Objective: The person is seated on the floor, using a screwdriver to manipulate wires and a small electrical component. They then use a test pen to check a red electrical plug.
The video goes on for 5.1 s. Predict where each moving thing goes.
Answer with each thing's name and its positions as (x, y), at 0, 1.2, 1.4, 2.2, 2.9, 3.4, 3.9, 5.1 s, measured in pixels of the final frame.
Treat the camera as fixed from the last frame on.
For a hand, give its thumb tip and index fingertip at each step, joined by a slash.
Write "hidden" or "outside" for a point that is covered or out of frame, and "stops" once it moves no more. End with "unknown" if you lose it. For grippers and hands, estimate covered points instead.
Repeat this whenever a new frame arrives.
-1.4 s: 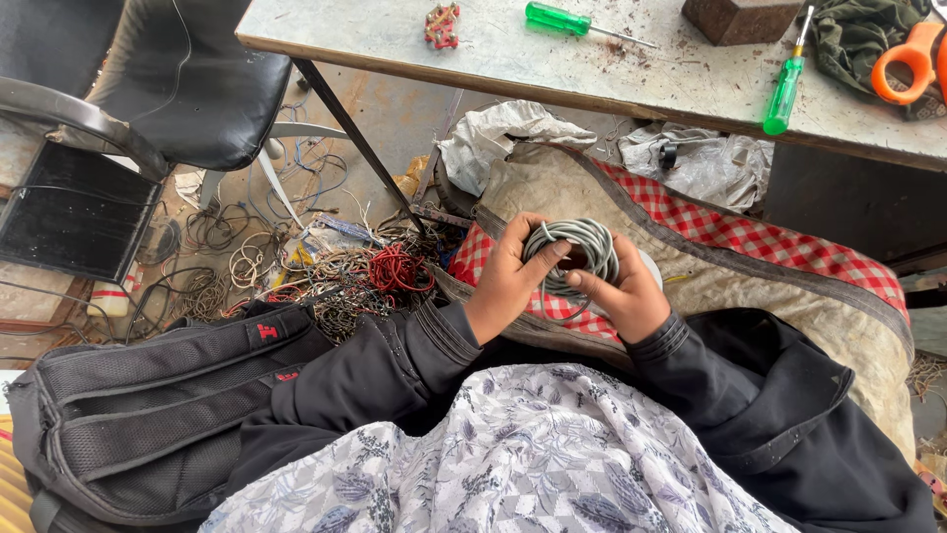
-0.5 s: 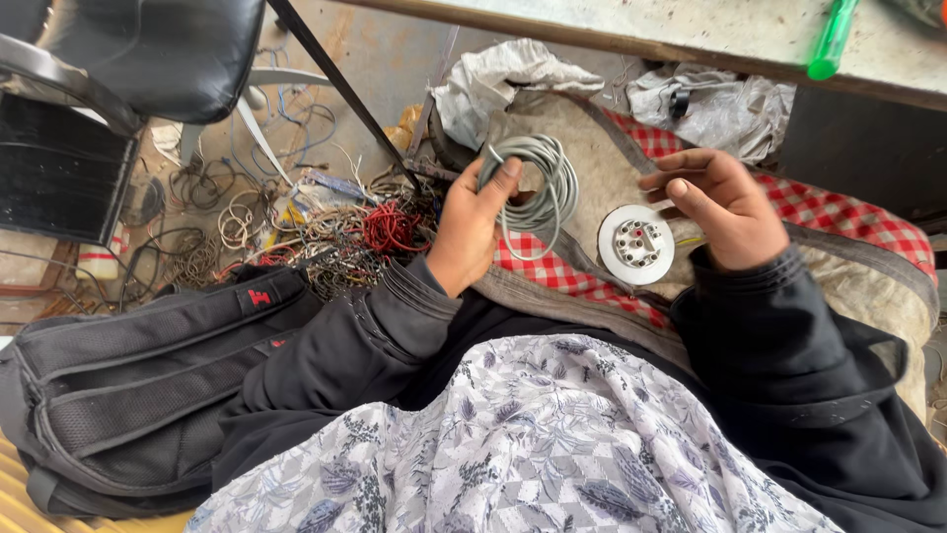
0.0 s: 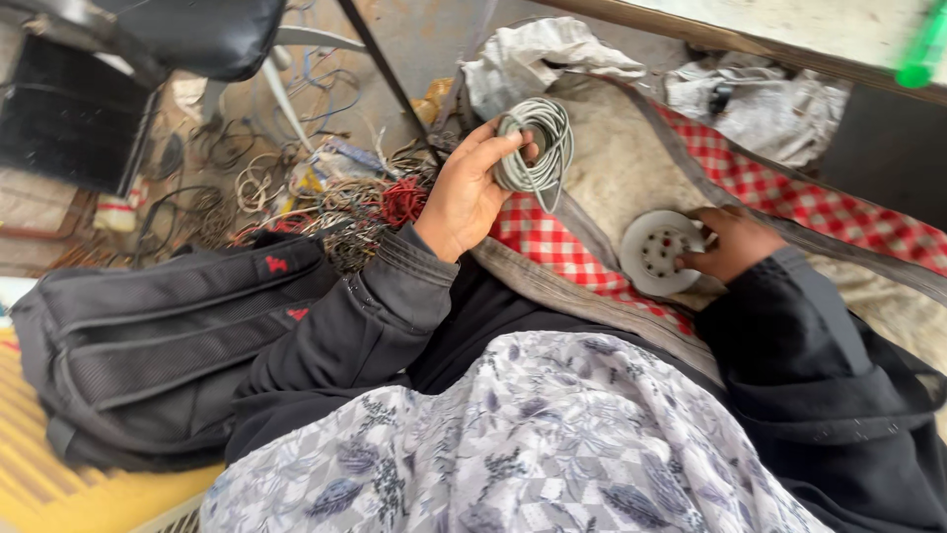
coiled grey cable: (534, 145) (381, 212) hidden hidden hidden hidden hidden hidden
small green tester screwdriver: outside outside outside outside outside (647, 212) stops
left hand: (511, 135)/(525, 118) (380, 228)/(383, 201) (339, 238)/(336, 208) outside outside (600, 169)/(598, 147) outside outside
right hand: (679, 265)/(691, 219) (697, 275)/(702, 223) (697, 275)/(699, 224) (679, 254)/(675, 203) (697, 208)/(697, 170) (723, 244)/(717, 228) (752, 234)/(730, 206) outside

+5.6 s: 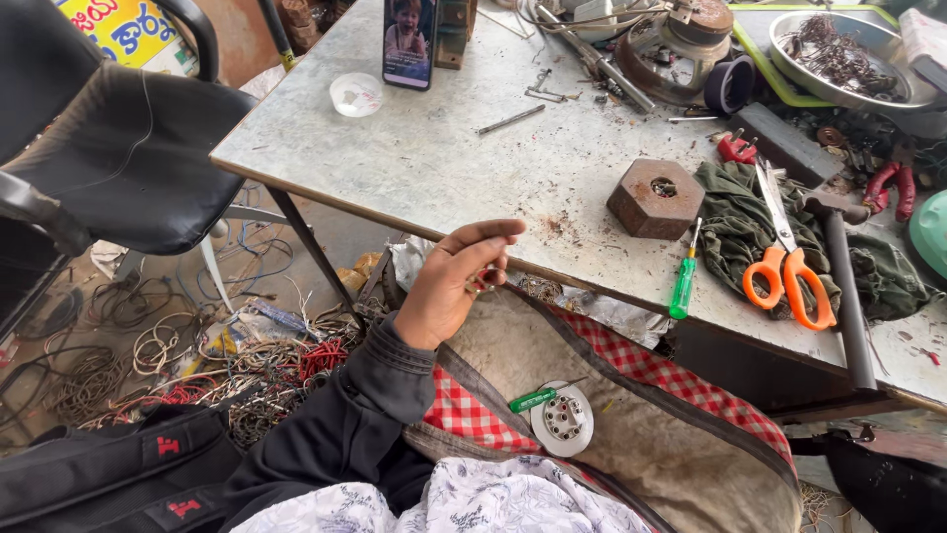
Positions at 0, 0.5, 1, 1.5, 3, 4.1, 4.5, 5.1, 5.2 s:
long yellow-shafted screwdriver with green handle: (795, 223) (674, 270) (728, 348) (670, 359) (572, 356) (571, 345) (576, 350) (549, 407) (609, 451)
left hand: (495, 240)/(515, 224) (630, 418)/(638, 340) (631, 447)/(640, 390) (529, 331)/(543, 307) (494, 310)/(514, 292) (514, 300)/(526, 286) (530, 321)/(538, 303) (547, 437)/(547, 410) (625, 493)/(646, 466)
right hand: (871, 296)/(878, 273) (653, 369)/(648, 345) (709, 379)/(698, 343) (810, 439)/(793, 399) (659, 427)/(657, 399) (647, 420)/(638, 388) (640, 408)/(628, 379) (648, 434)/(592, 417) (633, 426)/(566, 425)

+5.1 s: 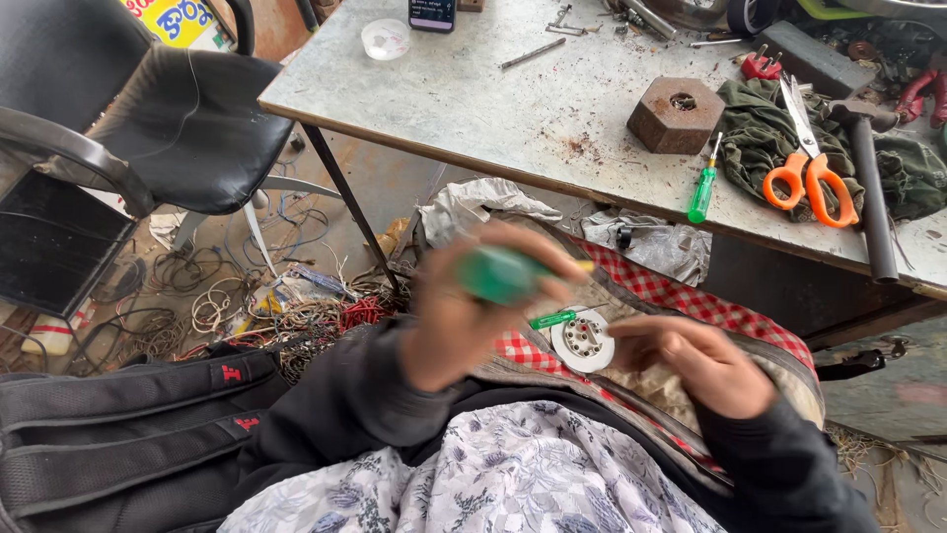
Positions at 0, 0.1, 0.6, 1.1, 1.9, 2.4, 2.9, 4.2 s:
small red electrical component: hidden hidden hidden (515, 325) (518, 314) (503, 300) (490, 286) hidden
long yellow-shafted screwdriver with green handle: (555, 271) (622, 344) (609, 356) (536, 282) (524, 285) (531, 295) (529, 327) (541, 354)
beige cloth with red checkered border: (629, 318) (629, 318) (629, 318) (629, 318) (684, 344) (654, 341) (625, 333) (611, 335)
left hand: (553, 299)/(553, 273) (634, 369)/(653, 337) (487, 227)/(504, 206) (511, 283)/(531, 277) (439, 271)/(464, 267) (506, 297)/(534, 297) (461, 260)/(501, 266) (466, 266)/(499, 267)
right hand: (663, 336)/(609, 330) (648, 329)/(583, 335) (613, 384)/(568, 363) (524, 347)/(529, 321) (517, 341)/(527, 326) (533, 338)/(536, 311) (544, 371)/(535, 338) (579, 409)/(564, 374)

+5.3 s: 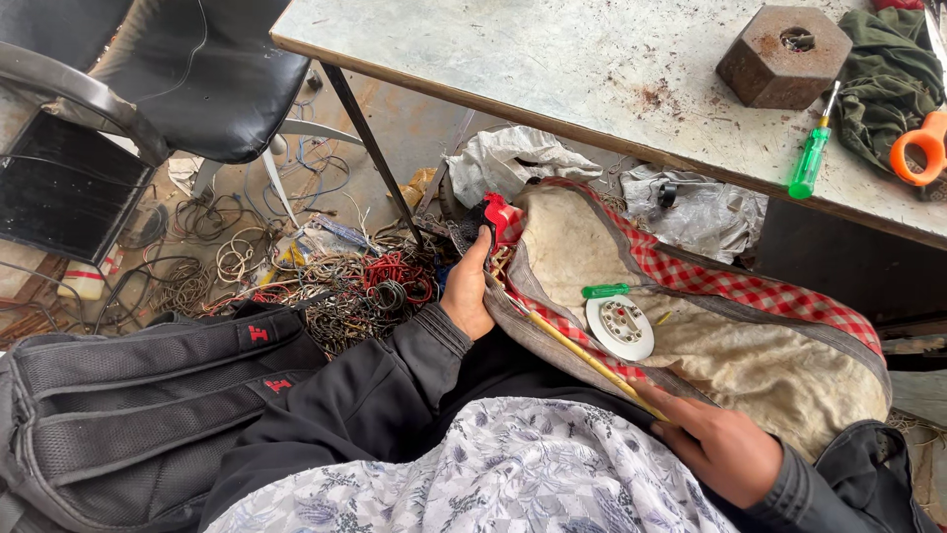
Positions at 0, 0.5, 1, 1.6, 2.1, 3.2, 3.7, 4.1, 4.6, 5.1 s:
small red electrical component: (500, 262) (487, 257) (492, 258) (493, 255) (495, 254) (501, 257) (526, 263) (522, 260) stops
long yellow-shafted screwdriver with green handle: (618, 382) (633, 375) (637, 368) (639, 364) (641, 365) (651, 373) (677, 373) (677, 375) (672, 367) (681, 354)
left hand: (485, 228)/(519, 219) (466, 223)/(500, 214) (473, 225)/(505, 220) (478, 226)/(506, 220) (480, 226)/(510, 221) (485, 225)/(514, 225) (520, 246)/(524, 254) (519, 243)/(529, 244) (506, 239)/(525, 243) (513, 245)/(523, 258)
right hand: (657, 434)/(635, 374) (687, 455)/(656, 385) (678, 423)/(661, 385) (688, 419)/(670, 386) (685, 422)/(668, 383) (699, 429)/(682, 395) (729, 431)/(710, 378) (726, 423)/(722, 381) (723, 427)/(717, 381) (747, 411)/(727, 366)

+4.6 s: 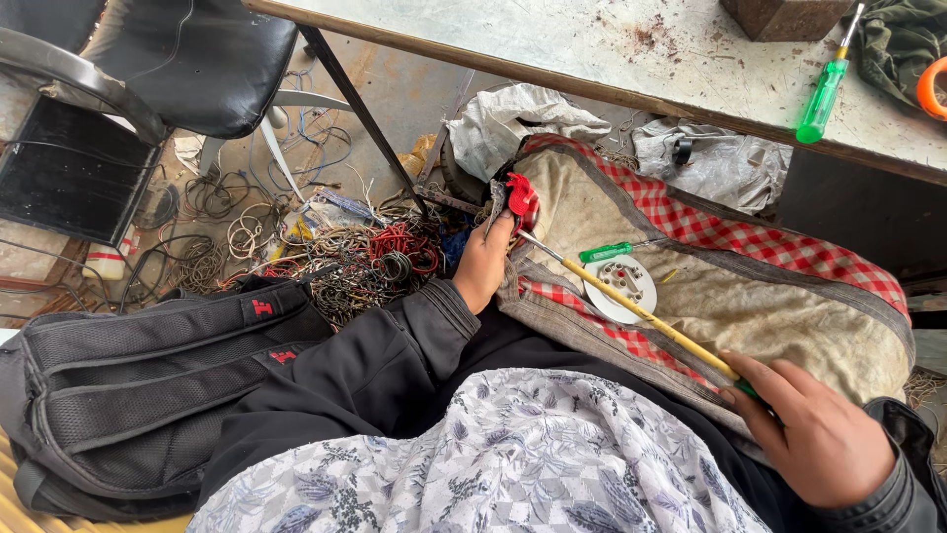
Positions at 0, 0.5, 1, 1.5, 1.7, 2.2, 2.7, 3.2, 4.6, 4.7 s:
long yellow-shafted screwdriver with green handle: (682, 341) (690, 327) (681, 359) (701, 332) (694, 344) (693, 348) (701, 348) stops
left hand: (505, 215)/(527, 218) (513, 221)/(525, 234) (508, 219)/(531, 221) (510, 219)/(535, 220) (507, 216)/(535, 221) (506, 211)/(533, 210) (508, 207)/(523, 189) (505, 207)/(521, 197) (513, 212)/(527, 203) (518, 214)/(531, 210)
right hand: (737, 401)/(731, 354) (762, 385)/(739, 338) (749, 420)/(738, 370) (762, 385)/(781, 352) (745, 400)/(752, 365) (757, 416)/(755, 372) (761, 416)/(764, 368) (769, 415)/(776, 367) (764, 412)/(764, 369) (762, 410)/(764, 364)

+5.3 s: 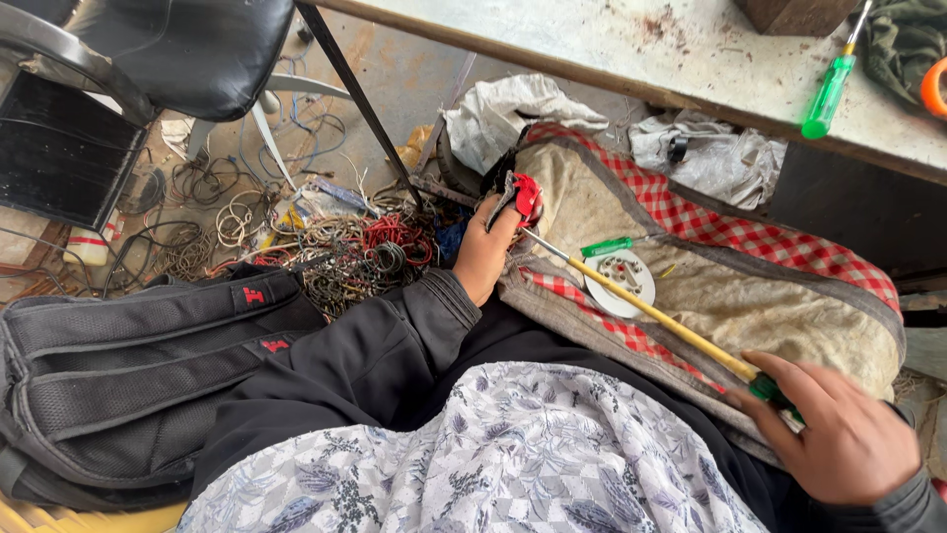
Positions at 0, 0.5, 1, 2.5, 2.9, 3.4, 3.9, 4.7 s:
small red electrical component: (521, 228) (517, 232) (520, 231) (504, 243) (511, 236) hidden hidden hidden
long yellow-shafted screwdriver with green handle: (701, 343) (686, 344) (694, 332) (733, 354) hidden hidden hidden hidden
left hand: (517, 205)/(528, 200) (516, 207)/(528, 198) (512, 207)/(521, 192) (495, 215)/(515, 210) (498, 217)/(518, 209) (505, 220)/(522, 214) (515, 221)/(532, 218) (524, 229)/(535, 214)
right hand: (747, 403)/(750, 360) (744, 407)/(743, 359) (741, 383)/(759, 342) (662, 378)/(653, 354) (516, 249)/(520, 236) (518, 264)/(518, 242) (535, 262)/(530, 237) (542, 254)/(541, 237)

